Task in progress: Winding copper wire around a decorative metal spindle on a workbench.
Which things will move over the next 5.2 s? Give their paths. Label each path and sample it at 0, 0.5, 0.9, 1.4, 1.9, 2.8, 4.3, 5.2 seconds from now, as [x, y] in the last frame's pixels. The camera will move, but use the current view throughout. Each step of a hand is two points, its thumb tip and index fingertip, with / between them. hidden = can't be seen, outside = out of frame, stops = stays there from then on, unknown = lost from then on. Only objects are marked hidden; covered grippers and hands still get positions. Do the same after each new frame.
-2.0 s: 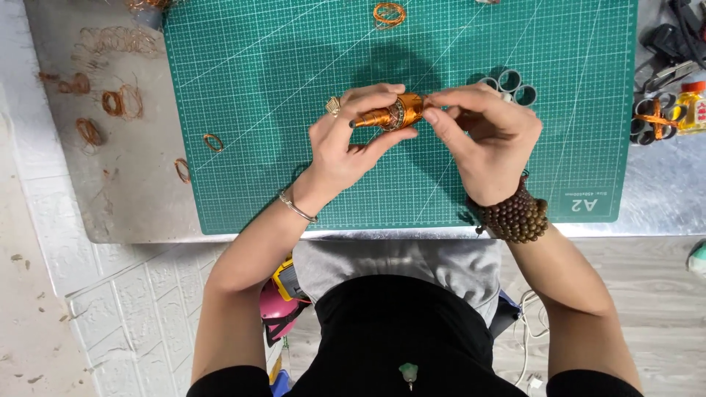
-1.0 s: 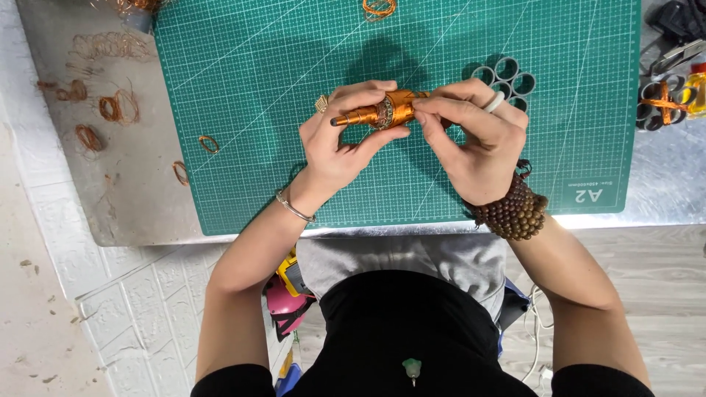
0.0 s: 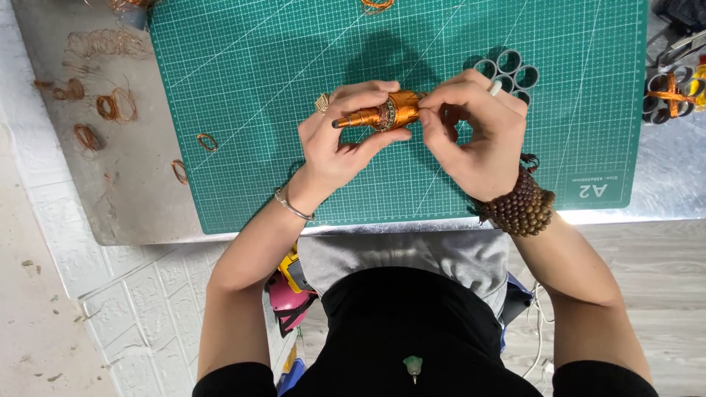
copper wire-wrapped metal spindle: [394, 111] [398, 114] [395, 114] [399, 118] [399, 121] [401, 124] [404, 129] [394, 125]
left hand: [408, 138]/[382, 98] [409, 141]/[388, 101] [407, 142]/[386, 100] [408, 147]/[391, 106] [408, 150]/[392, 108] [407, 153]/[395, 110] [409, 157]/[398, 116] [407, 156]/[389, 109]
right hand: [422, 107]/[422, 105] [422, 108]/[423, 108] [421, 112]/[422, 105] [425, 111]/[428, 119] [423, 115]/[424, 119] [423, 118]/[425, 121] [423, 125]/[431, 126] [419, 133]/[426, 123]

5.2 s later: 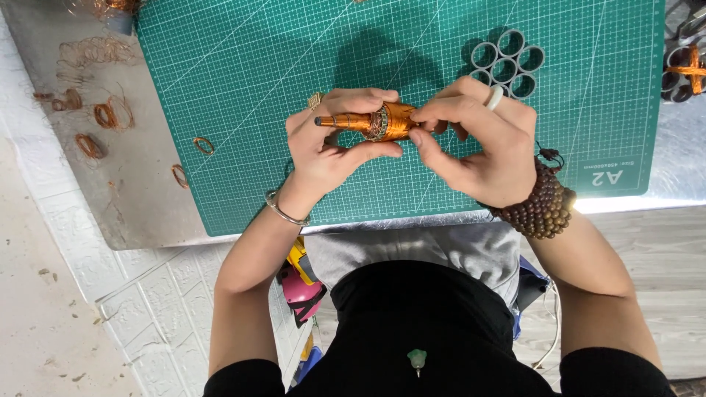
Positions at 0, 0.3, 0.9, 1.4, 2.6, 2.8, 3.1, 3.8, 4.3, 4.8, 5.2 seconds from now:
copper wire-wrapped metal spindle: [385, 122] [382, 117] [384, 110] [385, 103] [383, 114] [389, 116] [390, 117] [390, 119] [390, 130] [393, 140] [394, 144]
left hand: [402, 153]/[378, 106] [396, 147]/[372, 98] [389, 127]/[378, 69] [393, 113]/[377, 62] [398, 132]/[378, 98] [402, 134]/[387, 98] [403, 133]/[390, 98] [402, 135]/[389, 102] [405, 149]/[390, 109] [406, 158]/[394, 121] [407, 162]/[397, 125]
right hand: [411, 130]/[418, 119] [414, 131]/[412, 113] [414, 129]/[413, 116] [397, 122]/[397, 106] [418, 121]/[422, 107] [414, 122]/[421, 112] [416, 126]/[424, 111] [414, 125]/[423, 119] [426, 133]/[425, 128] [430, 133]/[422, 144] [432, 136]/[424, 146]

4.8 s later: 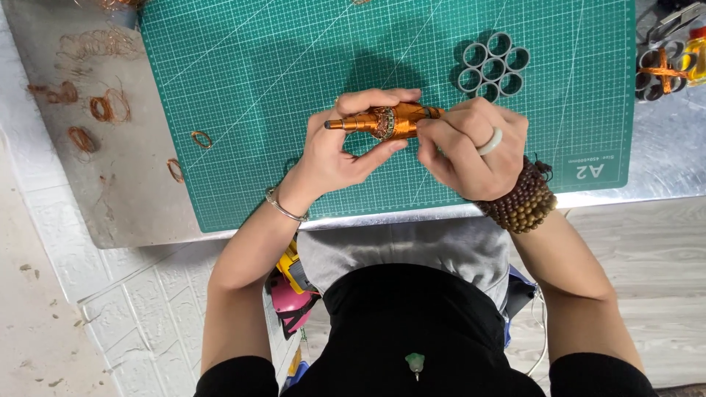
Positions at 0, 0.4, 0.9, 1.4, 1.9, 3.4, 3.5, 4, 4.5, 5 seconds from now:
copper wire-wrapped metal spindle: [393, 121] [394, 125] [396, 128] [396, 124] [399, 130] [401, 138] stops
left hand: [404, 140]/[395, 101] [406, 144]/[398, 104] [406, 146]/[401, 106] [407, 137]/[402, 107] [414, 143]/[411, 115] [418, 151]/[414, 119] [420, 151]/[415, 118] [417, 153]/[411, 120] stops
right hand: [428, 113]/[421, 124] [430, 118]/[422, 127] [429, 121]/[420, 123] [426, 120]/[424, 118] [424, 120]/[428, 129] [424, 130]/[422, 139] [424, 131]/[422, 139] [426, 130]/[427, 141] stops

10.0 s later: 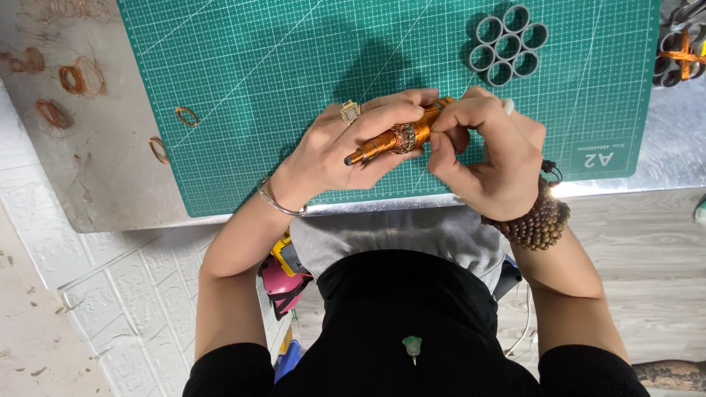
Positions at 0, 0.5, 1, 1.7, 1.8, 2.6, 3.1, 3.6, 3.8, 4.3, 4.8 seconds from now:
copper wire-wrapped metal spindle: [408, 133] [398, 112] [399, 119] [402, 113] [403, 115] [400, 117] [397, 114] [414, 126] [416, 130] [416, 135] [415, 138]
left hand: [417, 145]/[418, 114] [399, 138]/[411, 83] [401, 143]/[423, 84] [411, 141]/[414, 87] [414, 144]/[411, 95] [410, 145]/[410, 90] [408, 144]/[408, 93] [420, 148]/[414, 109] [422, 149]/[417, 110] [423, 145]/[417, 117] [420, 151]/[417, 119]
right hand: [434, 125]/[435, 131] [447, 126]/[448, 113] [425, 124]/[422, 118] [440, 126]/[442, 128] [436, 126]/[441, 127] [429, 135]/[435, 129] [431, 137]/[431, 130] [438, 124]/[446, 127] [439, 125]/[445, 126] [440, 131]/[445, 138] [443, 135]/[450, 142]

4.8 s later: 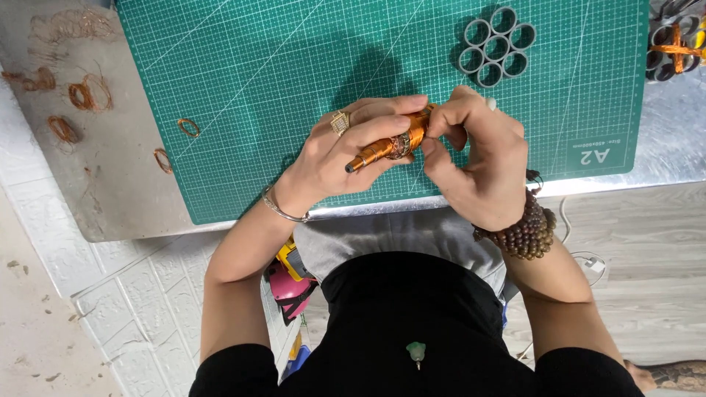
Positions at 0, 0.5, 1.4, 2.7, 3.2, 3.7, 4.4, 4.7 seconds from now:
left hand: [409, 152]/[402, 121] [408, 164]/[405, 123] [410, 163]/[403, 123] [410, 172]/[407, 129] [406, 172]/[407, 130] [405, 173]/[400, 128] [410, 172]/[400, 141] [406, 175]/[398, 141]
right hand: [431, 136]/[438, 142] [432, 138]/[437, 144] [429, 143]/[439, 142] [431, 140]/[436, 150] [431, 142]/[433, 150] [425, 152]/[433, 151] [425, 152]/[436, 157] [426, 154]/[436, 158]

